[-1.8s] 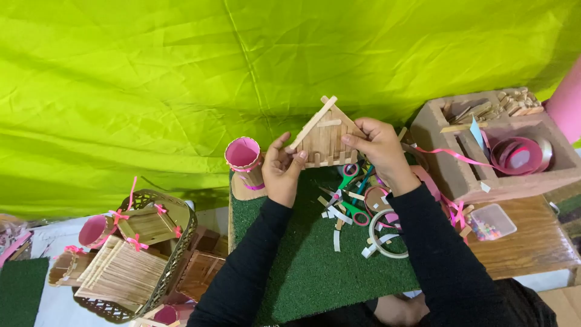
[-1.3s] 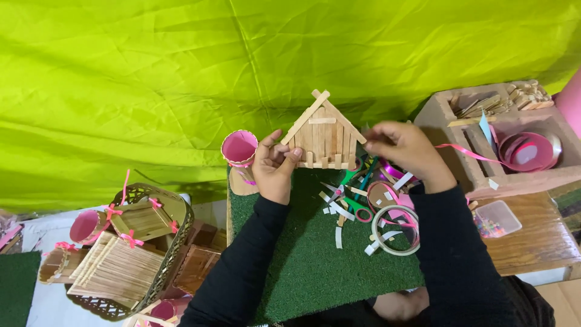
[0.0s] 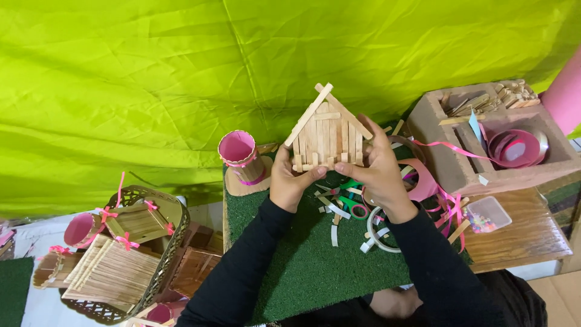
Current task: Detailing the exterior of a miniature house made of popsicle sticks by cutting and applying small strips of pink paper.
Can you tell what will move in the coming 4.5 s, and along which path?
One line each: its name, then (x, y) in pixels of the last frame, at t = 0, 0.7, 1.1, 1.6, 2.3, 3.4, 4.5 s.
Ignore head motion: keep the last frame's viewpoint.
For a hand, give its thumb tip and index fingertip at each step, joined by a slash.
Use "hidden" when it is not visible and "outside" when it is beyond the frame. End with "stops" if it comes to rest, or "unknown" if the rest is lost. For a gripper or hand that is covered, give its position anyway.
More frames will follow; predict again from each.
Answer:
popsicle stick house: (327, 134) (334, 140) (327, 133) (330, 128) (327, 127) (312, 178) (315, 185)
left hand: (325, 168)/(302, 140) (330, 177)/(308, 141) (328, 173)/(297, 136) (327, 170)/(297, 142) (326, 169)/(303, 147) outside (269, 207)/(262, 199)
right hand: (332, 168)/(361, 112) (339, 164)/(359, 118) (337, 162)/(355, 124) (332, 161)/(359, 123) (329, 162)/(363, 120) (322, 202)/(341, 158) (327, 207)/(337, 168)

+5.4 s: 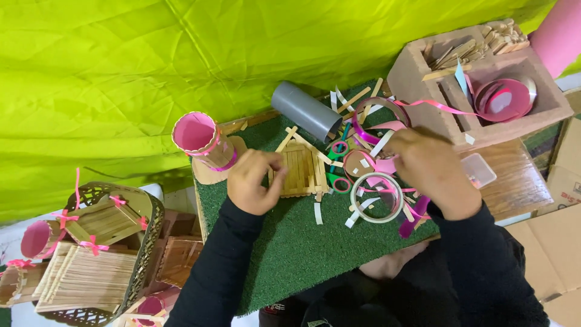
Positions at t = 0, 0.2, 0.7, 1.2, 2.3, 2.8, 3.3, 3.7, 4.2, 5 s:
pink paper scrap with round cutout: (389, 145) (394, 139) (388, 130) (363, 136) (365, 154) stops
left hand: (285, 164)/(284, 162) (299, 196)/(293, 172) (290, 201)/(291, 174) (291, 184)/(282, 158) (257, 171)/(254, 153) (255, 172)/(253, 156) (256, 171)/(252, 157) (255, 173)/(253, 161) (254, 169)/(254, 160) (261, 163)/(256, 158)
right hand: (400, 164)/(391, 153) (391, 172)/(379, 158) (400, 152)/(392, 142) (384, 138)/(378, 125) (319, 165)/(310, 147) (334, 162)/(326, 150) (317, 206)/(315, 181) (327, 193)/(326, 179) (344, 187)/(341, 176) (322, 144)/(319, 134)

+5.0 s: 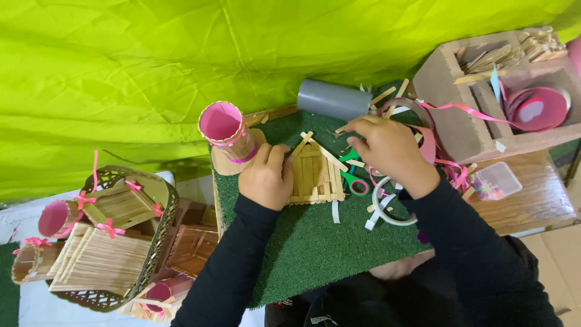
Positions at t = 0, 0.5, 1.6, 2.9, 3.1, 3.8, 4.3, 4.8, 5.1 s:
gray plastic pipe: (334, 100) (347, 101) stops
pink paper scrap with round cutout: (427, 145) (395, 157) (337, 139) (450, 168) (421, 152) (396, 183) stops
short roll of pink paper: (536, 109) (536, 109) (536, 109) outside (530, 102) (365, 132) (377, 137) (451, 148) (423, 148)
rectangular pink paper strip: hidden hidden hidden hidden hidden (532, 87) (564, 82) (553, 140) (425, 175)
left hand: (289, 157)/(285, 151) (295, 158)/(289, 150) (321, 149)/(314, 147) (412, 207)/(434, 177) (413, 183)/(409, 151) (358, 157)/(352, 136) (363, 161)/(362, 142) (433, 169)/(428, 150) (381, 149)/(390, 146)
right hand: (351, 142)/(348, 132) (402, 156)/(397, 144) (390, 136)/(395, 117) outside outside (532, 97)/(533, 77) outside outside (463, 144)/(467, 122)

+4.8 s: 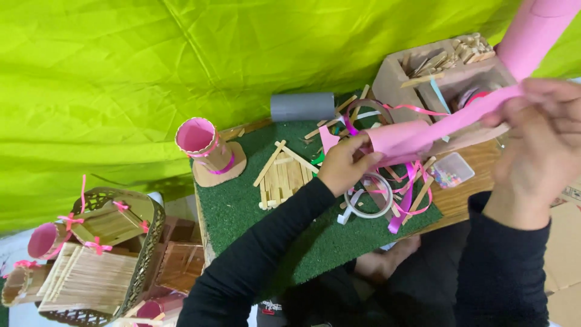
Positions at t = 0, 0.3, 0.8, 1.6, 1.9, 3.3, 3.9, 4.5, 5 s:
popsicle stick house: (286, 177) (286, 177) (286, 177) (283, 139) (280, 120) (280, 106) stops
short roll of pink paper: (399, 141) (369, 144) stops
rectangular pink paper strip: (458, 120) (358, 159) (237, 205) (223, 225) (229, 223) (261, 175) (249, 166) stops
left hand: (377, 157)/(372, 142) (319, 139)/(331, 138) (239, 204)/(226, 183) (220, 228)/(210, 207) (227, 226)/(217, 205) (262, 173)/(245, 169) (249, 163)/(251, 162) (245, 167)/(247, 163) (244, 163)/(247, 159)
right hand: (522, 103)/(534, 85) (385, 129)/(382, 109) (288, 161)/(285, 137) (306, 132)/(302, 91) (302, 113)/(301, 80) (302, 152)/(296, 142) (306, 173)/(299, 166) (282, 192)/(274, 181) (317, 182)/(313, 172)

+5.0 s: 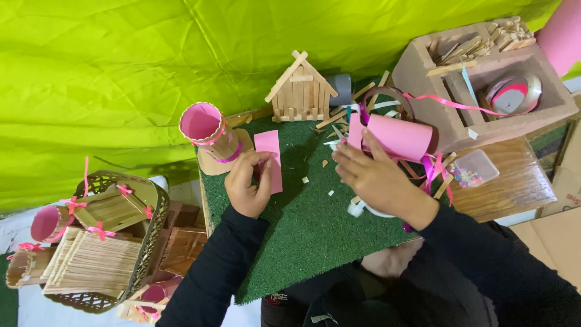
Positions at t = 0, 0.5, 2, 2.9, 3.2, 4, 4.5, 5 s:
pink paper scrap with round cutout: (355, 134) (353, 159) stops
short roll of pink paper: (399, 137) (399, 137) (399, 137) (438, 113) (433, 97) (404, 112) stops
rectangular pink paper strip: (269, 161) (290, 173) (294, 175) (297, 169) (297, 169) (291, 172) (284, 177) (282, 177)
left hand: (267, 157)/(271, 154) (287, 168)/(288, 163) (291, 172)/(288, 166) (290, 166)/(288, 160) (290, 167)/(287, 161) (288, 169)/(287, 164) (283, 169)/(284, 166) (282, 171)/(283, 166)
right hand: (342, 179)/(337, 168) (389, 156)/(385, 155) (405, 100)/(403, 99) (448, 113)/(467, 71) (436, 96)/(461, 65) (411, 149)/(410, 155) (404, 155)/(409, 155) (386, 149)/(385, 148)

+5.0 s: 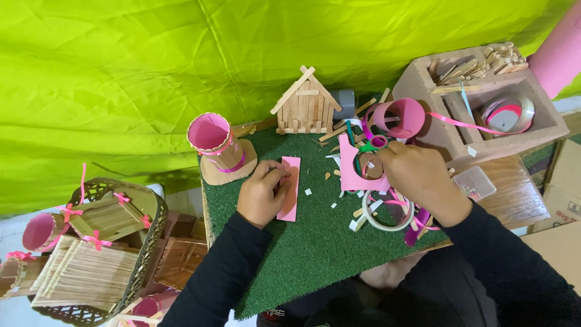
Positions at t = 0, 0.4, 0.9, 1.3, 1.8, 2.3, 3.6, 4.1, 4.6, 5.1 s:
pink paper scrap with round cutout: (352, 174) (352, 174) (346, 177) (339, 175) (359, 173) (369, 174) (332, 170) stops
rectangular pink paper strip: (289, 188) (290, 189) (290, 189) (290, 190) (291, 195) (291, 195) (290, 185) (291, 181) (289, 177) (281, 171)
teal pencil: (350, 134) (350, 134) (355, 146) (358, 140) (367, 144) (450, 144) (316, 164) (328, 162) (334, 157) (331, 195)
left hand: (286, 182)/(287, 177) (285, 183)/(288, 177) (287, 183)/(288, 177) (288, 183)/(289, 175) (337, 212)/(343, 180) (361, 209)/(374, 184) (297, 187)/(289, 172) (294, 183)/(293, 171) (288, 177)/(290, 169) (277, 172)/(284, 157)
right hand: (388, 162)/(387, 161) (405, 162)/(406, 169) (367, 164)/(365, 162) (362, 165)/(356, 158) (374, 170)/(377, 164) (475, 191)/(466, 156) (295, 157)/(295, 152) (305, 158)/(304, 147) (312, 155)/(309, 143) (346, 161)/(325, 153)

